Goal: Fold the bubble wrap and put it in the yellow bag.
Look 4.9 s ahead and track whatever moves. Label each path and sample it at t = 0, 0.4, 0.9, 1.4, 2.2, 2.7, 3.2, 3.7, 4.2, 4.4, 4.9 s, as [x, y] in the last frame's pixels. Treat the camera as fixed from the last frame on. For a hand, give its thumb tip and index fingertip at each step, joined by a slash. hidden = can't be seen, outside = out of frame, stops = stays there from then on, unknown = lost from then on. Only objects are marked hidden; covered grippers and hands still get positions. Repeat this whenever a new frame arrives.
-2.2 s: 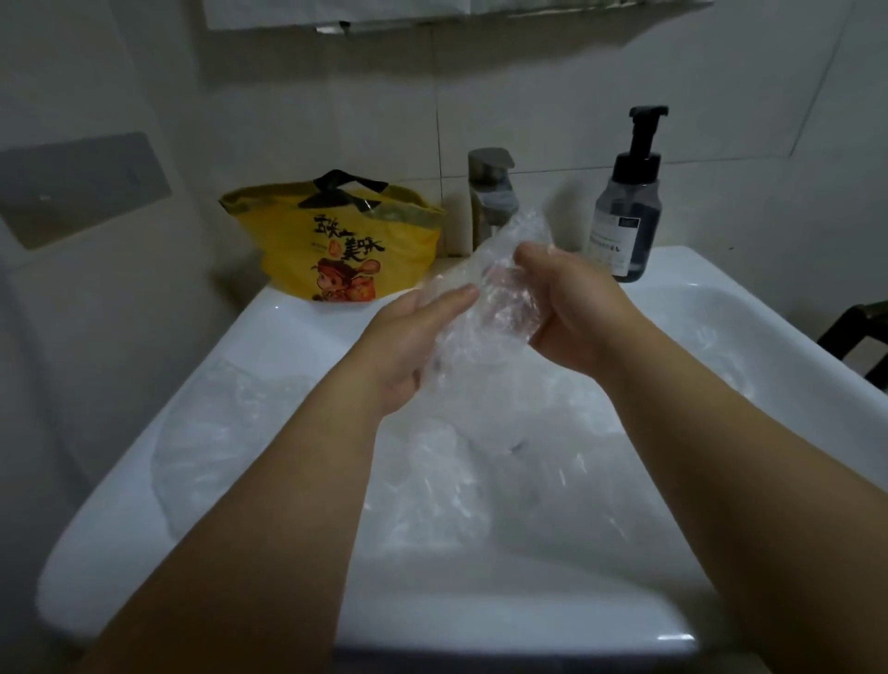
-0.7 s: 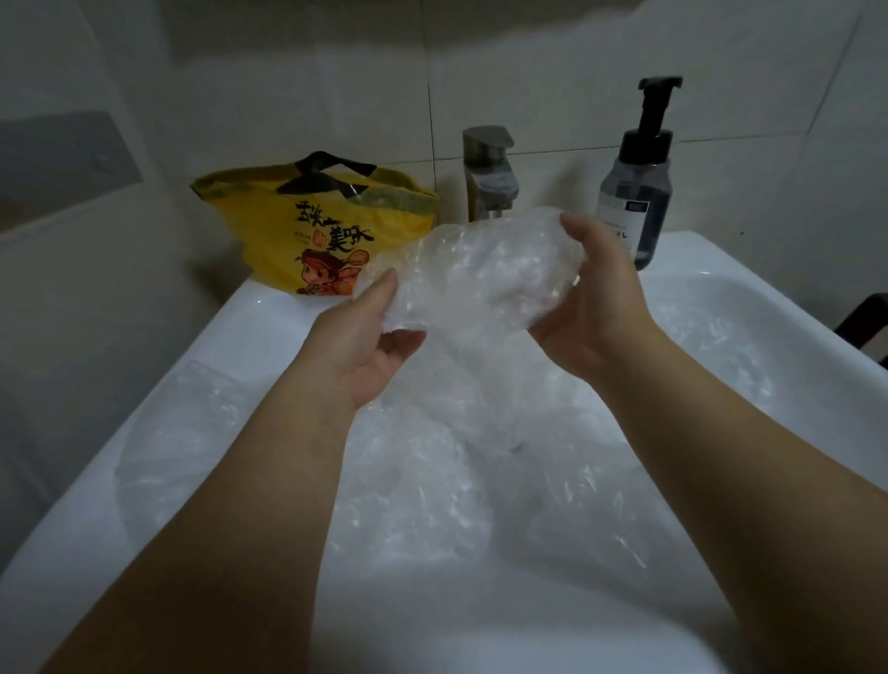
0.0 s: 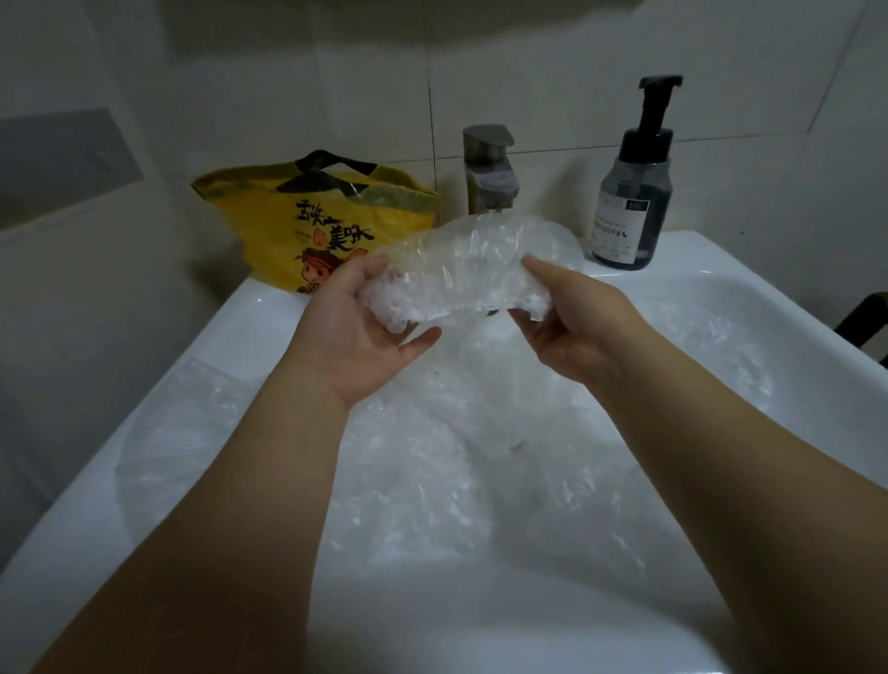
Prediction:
clear plastic wrap: [469, 268] [486, 296] [475, 285] [457, 293] [451, 301] [478, 328] [452, 283] [452, 279] [453, 294] [454, 312] [461, 333]
left hand: [394, 259]/[414, 253] [439, 287]/[451, 284] [438, 284]/[461, 280] [401, 271]/[411, 259] [365, 291]/[381, 280] [487, 325]/[472, 325] [444, 266]/[442, 257] [414, 257]/[428, 270] [366, 274]/[370, 263] [368, 264]/[347, 234] [400, 301]/[394, 304]
right hand: [514, 259]/[515, 268] [507, 286]/[506, 296] [480, 289]/[475, 272] [507, 294]/[504, 277] [506, 275]/[501, 252] [491, 284]/[468, 280] [477, 287]/[463, 299] [500, 264]/[501, 271] [536, 279]/[549, 254] [533, 291]/[510, 266] [518, 296]/[519, 299]

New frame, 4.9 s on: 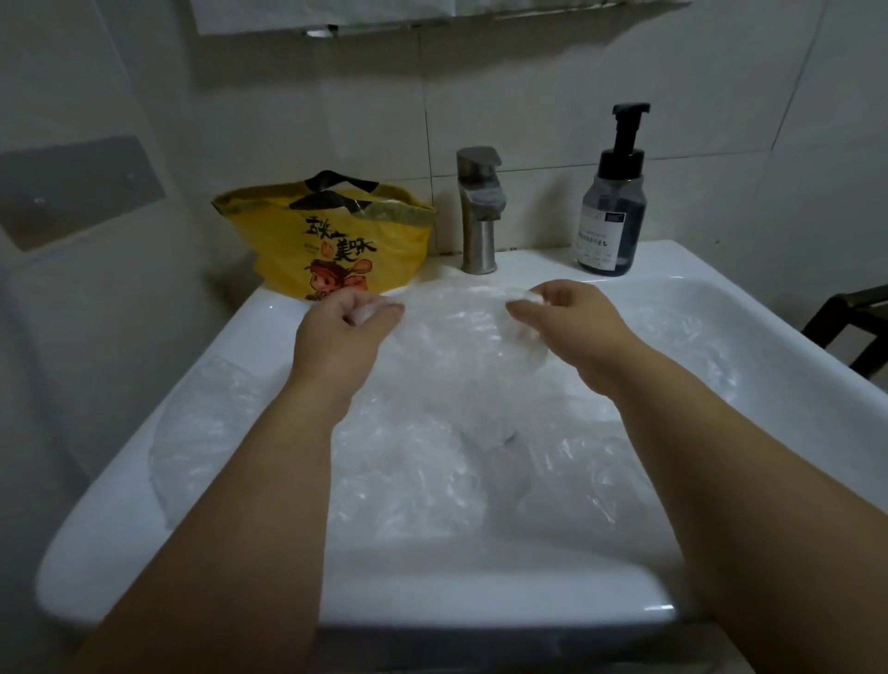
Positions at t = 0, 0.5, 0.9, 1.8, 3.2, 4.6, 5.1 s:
clear plastic wrap: [455, 331] [468, 314] [486, 309] [476, 261] [453, 343] [455, 289] [453, 314]
left hand: [400, 302]/[395, 305] [371, 292]/[364, 283] [454, 358]/[452, 354] [474, 321]/[474, 313] [414, 263]/[438, 270] [451, 320]/[462, 281] [395, 235]/[471, 286]
right hand: [506, 297]/[508, 300] [536, 253]/[536, 267] [538, 223]/[528, 244] [503, 227]/[455, 258] [454, 370]/[436, 367] [459, 280]/[466, 289] [452, 304]/[462, 287]

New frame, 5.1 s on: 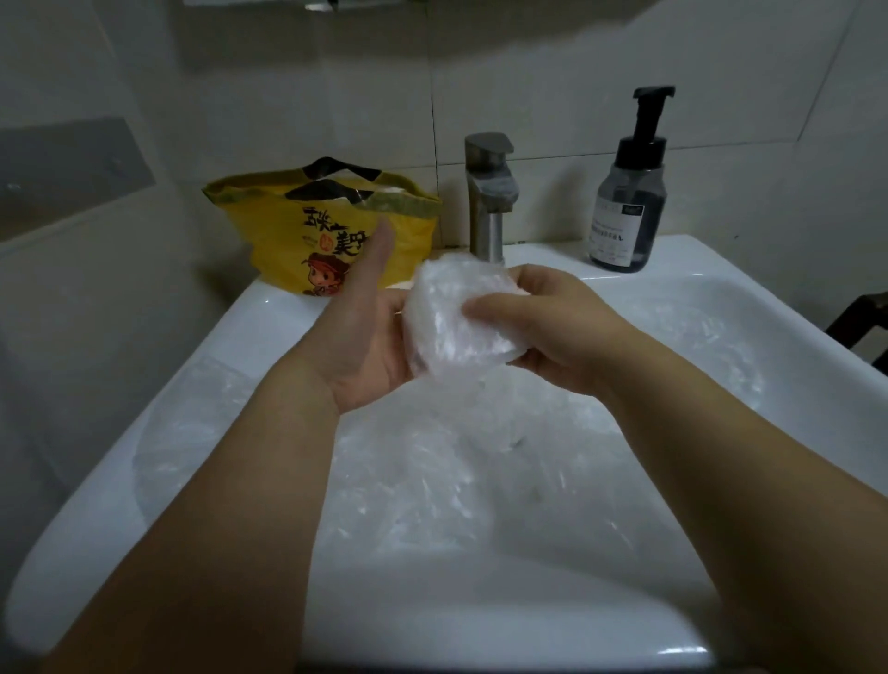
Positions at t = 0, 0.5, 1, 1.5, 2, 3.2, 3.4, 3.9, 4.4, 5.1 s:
clear plastic wrap: [462, 314] [456, 302] [472, 301] [478, 299] [463, 305] [426, 286] [432, 297] [441, 295] [465, 302] [464, 321]
left hand: [400, 228]/[481, 284] [433, 279]/[441, 271] [450, 315]/[467, 297] [448, 293]/[460, 272] [434, 310]/[432, 287] [479, 284]/[506, 298] [425, 241]/[462, 254] [385, 238]/[420, 244] [451, 292]/[453, 289] [456, 295]/[444, 307]
right hand: [461, 304]/[471, 284] [471, 300]/[457, 290] [485, 303]/[462, 278] [497, 301]/[467, 280] [503, 297]/[485, 298] [444, 329]/[434, 333] [446, 328]/[443, 340] [450, 307]/[445, 297] [486, 305]/[473, 302] [476, 306]/[474, 314]

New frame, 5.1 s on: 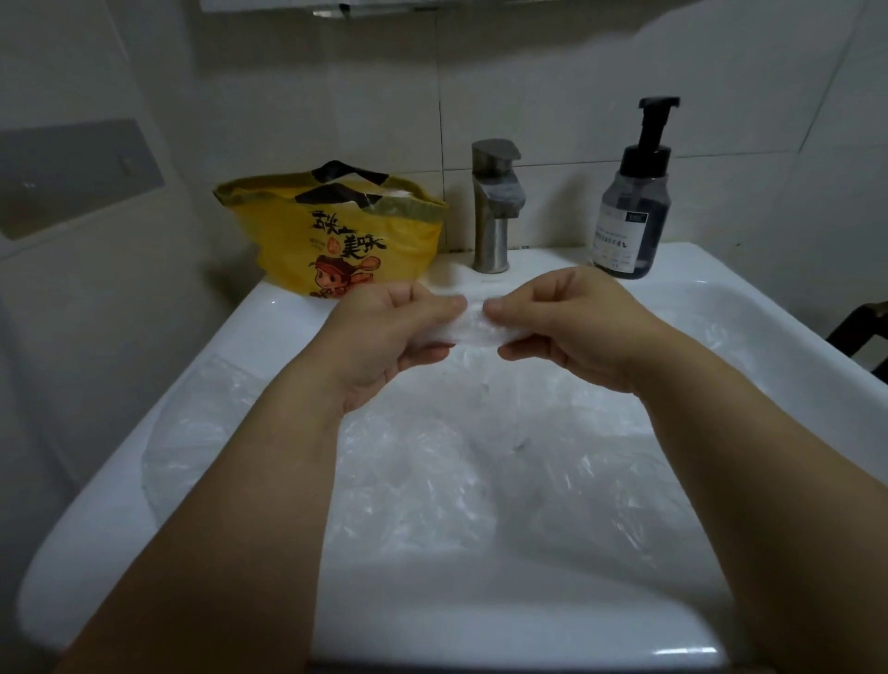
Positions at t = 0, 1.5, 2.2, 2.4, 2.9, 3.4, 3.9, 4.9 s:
clear plastic wrap: [472, 324] [450, 289] [474, 302] [462, 297] [460, 303] [468, 318] [415, 285] [366, 267]
left hand: [464, 299]/[451, 310] [436, 260]/[437, 260] [450, 295]/[470, 290] [468, 304]/[466, 285] [457, 300]/[458, 277] [453, 312]/[458, 312] [486, 285]/[509, 311] [344, 223]/[351, 236]
right hand: [483, 310]/[481, 318] [472, 295]/[463, 298] [512, 242]/[482, 290] [478, 292]/[477, 287] [487, 295]/[478, 277] [489, 312]/[489, 322] [454, 317]/[442, 335] [384, 277]/[383, 303]

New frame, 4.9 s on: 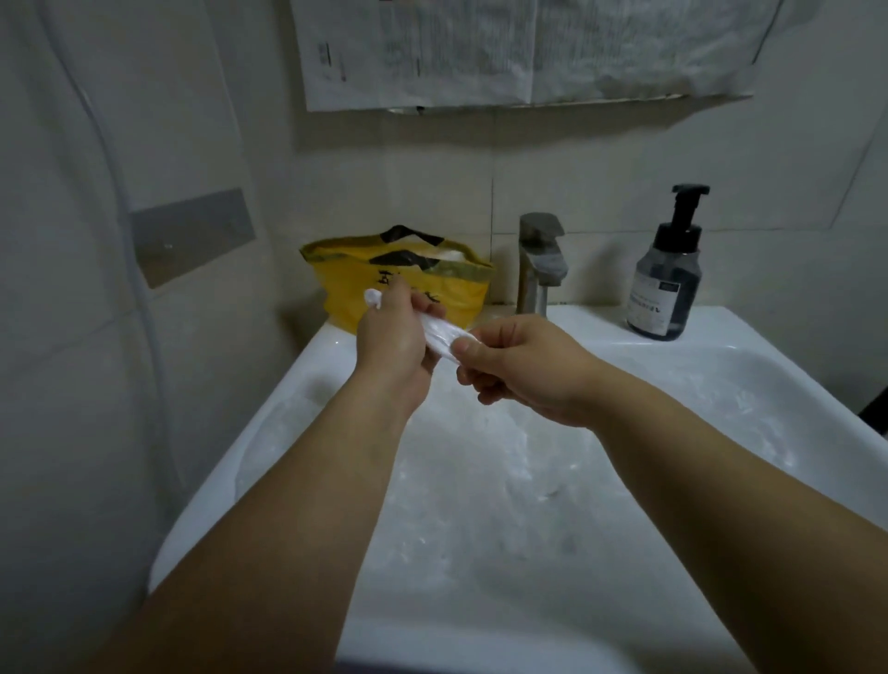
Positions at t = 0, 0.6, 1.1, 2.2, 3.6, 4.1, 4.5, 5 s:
clear plastic wrap: [433, 329] [405, 218] hidden hidden hidden hidden hidden hidden
clear plastic wrap: hidden hidden hidden [586, 438] [509, 332] [543, 338] [537, 343] [548, 324]
yellow bag with black handles: [400, 275] [405, 284] [393, 285] [412, 296] stops
left hand: [415, 290]/[422, 303] [352, 262]/[368, 222] [361, 252]/[368, 245] [550, 370]/[556, 363] [505, 330]/[516, 314] [477, 306]/[485, 320] [491, 331]/[491, 325] [498, 301]/[485, 292]
right hand: [449, 340]/[447, 362] [428, 212]/[422, 210] [403, 258]/[405, 273] [586, 460]/[588, 383] [569, 350]/[583, 310] [564, 339]/[569, 317] [587, 305]/[582, 325] [594, 291]/[562, 295]

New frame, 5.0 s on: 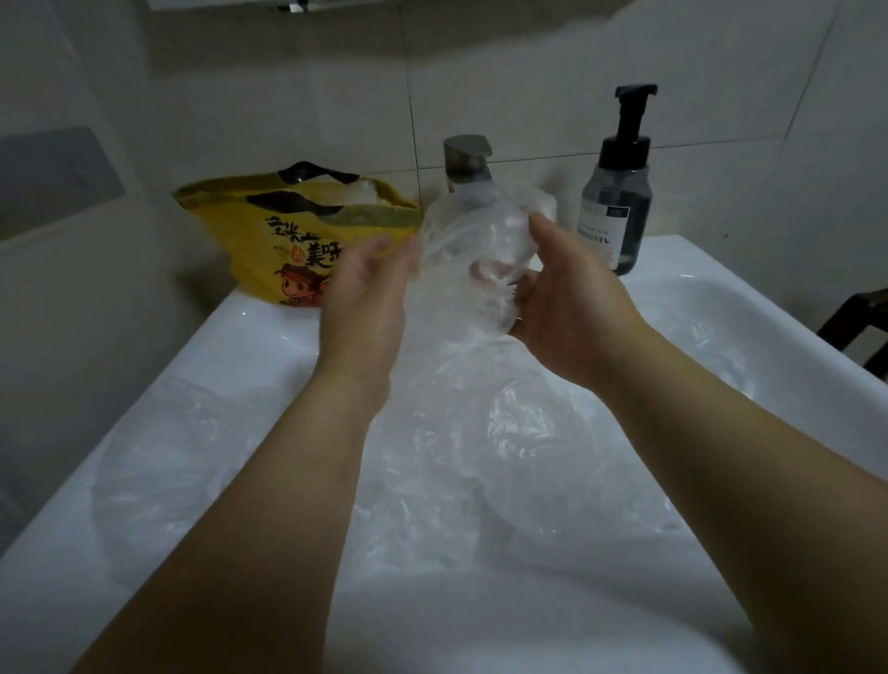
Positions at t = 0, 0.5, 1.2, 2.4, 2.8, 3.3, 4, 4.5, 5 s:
clear plastic wrap: [475, 261] [474, 255] [485, 279] [489, 280] [484, 326] [449, 298] [462, 288] [453, 327] [472, 320]
left hand: [410, 237]/[397, 229] [455, 301]/[461, 269] [472, 344]/[471, 284] [405, 311]/[430, 271] [471, 282]/[480, 294] [381, 230]/[410, 236] [393, 265]/[364, 236] [383, 299]/[383, 242] [421, 295]/[414, 269]
right hand: [524, 213]/[486, 222] [520, 279]/[537, 244] [496, 253]/[480, 252] [542, 240]/[538, 226] [475, 271]/[465, 265] [506, 226]/[470, 255] [512, 225]/[521, 208] [500, 331]/[489, 261] [524, 252]/[511, 233]

